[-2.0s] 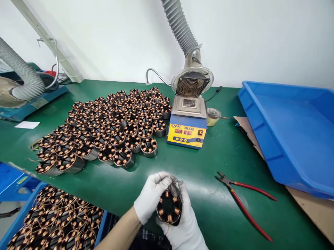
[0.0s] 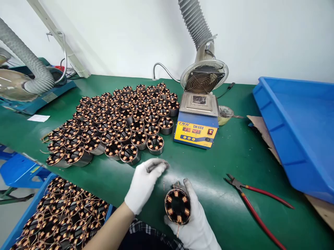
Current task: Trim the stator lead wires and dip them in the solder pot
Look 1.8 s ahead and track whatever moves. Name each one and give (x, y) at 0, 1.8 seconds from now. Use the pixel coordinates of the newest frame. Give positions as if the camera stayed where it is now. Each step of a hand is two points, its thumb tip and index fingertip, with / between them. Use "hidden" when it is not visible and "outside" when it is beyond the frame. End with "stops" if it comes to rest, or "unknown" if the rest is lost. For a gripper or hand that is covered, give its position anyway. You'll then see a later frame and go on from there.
copper-wound stator: (177, 206) (213, 93)
right hand: (171, 212)/(186, 181) (203, 88)/(207, 84)

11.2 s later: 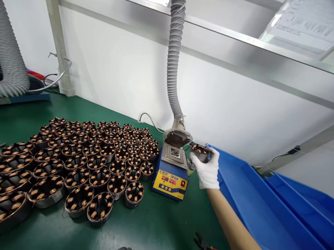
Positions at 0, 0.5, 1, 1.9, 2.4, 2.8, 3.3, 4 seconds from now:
copper-wound stator: (200, 153) (200, 174) (201, 216) outside outside outside stops
red-handled cutting pliers: (208, 247) (208, 247) (208, 247) (208, 247) outside outside (196, 245) outside

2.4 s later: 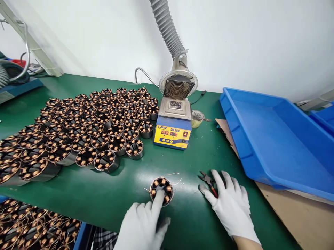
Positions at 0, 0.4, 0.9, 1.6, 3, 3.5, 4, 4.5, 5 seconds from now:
copper-wound stator: (161, 192) (162, 196) (162, 197) (162, 197) outside hidden hidden hidden hidden
copper-wound stator: (106, 162) (106, 162) (106, 162) (106, 162) (106, 162) (106, 162) (118, 178) (154, 208) (155, 210)
red-handled cutting pliers: (214, 187) (193, 193) (198, 180) (197, 197) hidden hidden (206, 178) (208, 178) (213, 176)
left hand: (160, 213)/(162, 191) (157, 208)/(160, 196) (157, 207)/(159, 198) (158, 207)/(159, 198) outside outside (126, 191)/(121, 177) (161, 214)/(162, 201) (161, 222)/(159, 204)
right hand: (203, 183)/(213, 172) (197, 193)/(190, 184) (200, 181)/(196, 176) (198, 194)/(194, 191) unknown

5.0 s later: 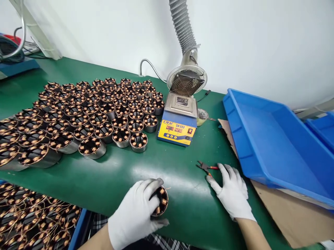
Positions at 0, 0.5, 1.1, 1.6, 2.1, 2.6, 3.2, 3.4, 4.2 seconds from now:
copper-wound stator: (158, 201) (161, 218) (153, 234) (150, 240) (154, 239) (156, 246) (152, 238) (152, 238) (162, 224)
red-handled cutting pliers: (212, 173) (213, 174) (196, 207) (194, 215) (196, 225) (194, 226) (191, 227) (189, 224) (215, 174)
left hand: (164, 212)/(163, 196) (162, 218)/(170, 193) (152, 207)/(168, 205) (148, 213)/(163, 215) (159, 236)/(169, 219) outside/(177, 224) (140, 229)/(154, 216) (145, 225)/(158, 214) (175, 230)/(175, 207)
right hand: (210, 173)/(217, 165) (206, 173)/(215, 165) (200, 205)/(188, 195) (199, 208)/(184, 194) (191, 221)/(185, 224) unknown

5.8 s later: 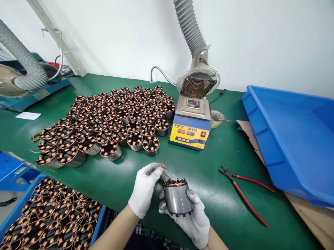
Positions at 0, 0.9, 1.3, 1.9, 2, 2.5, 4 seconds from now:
copper-wound stator: (178, 197) (177, 197) (170, 199) (167, 200) stops
left hand: (159, 165)/(161, 167) (169, 177)/(171, 172) (162, 174)/(165, 166) (164, 176)/(162, 180) (157, 164)/(156, 169) (168, 185)/(165, 184) (164, 179)/(173, 179)
right hand: (185, 188)/(167, 186) (183, 191)/(168, 187) (157, 208)/(175, 181) (159, 203)/(178, 178) (160, 203)/(178, 177) (159, 205)/(179, 177) (157, 211)/(172, 182)

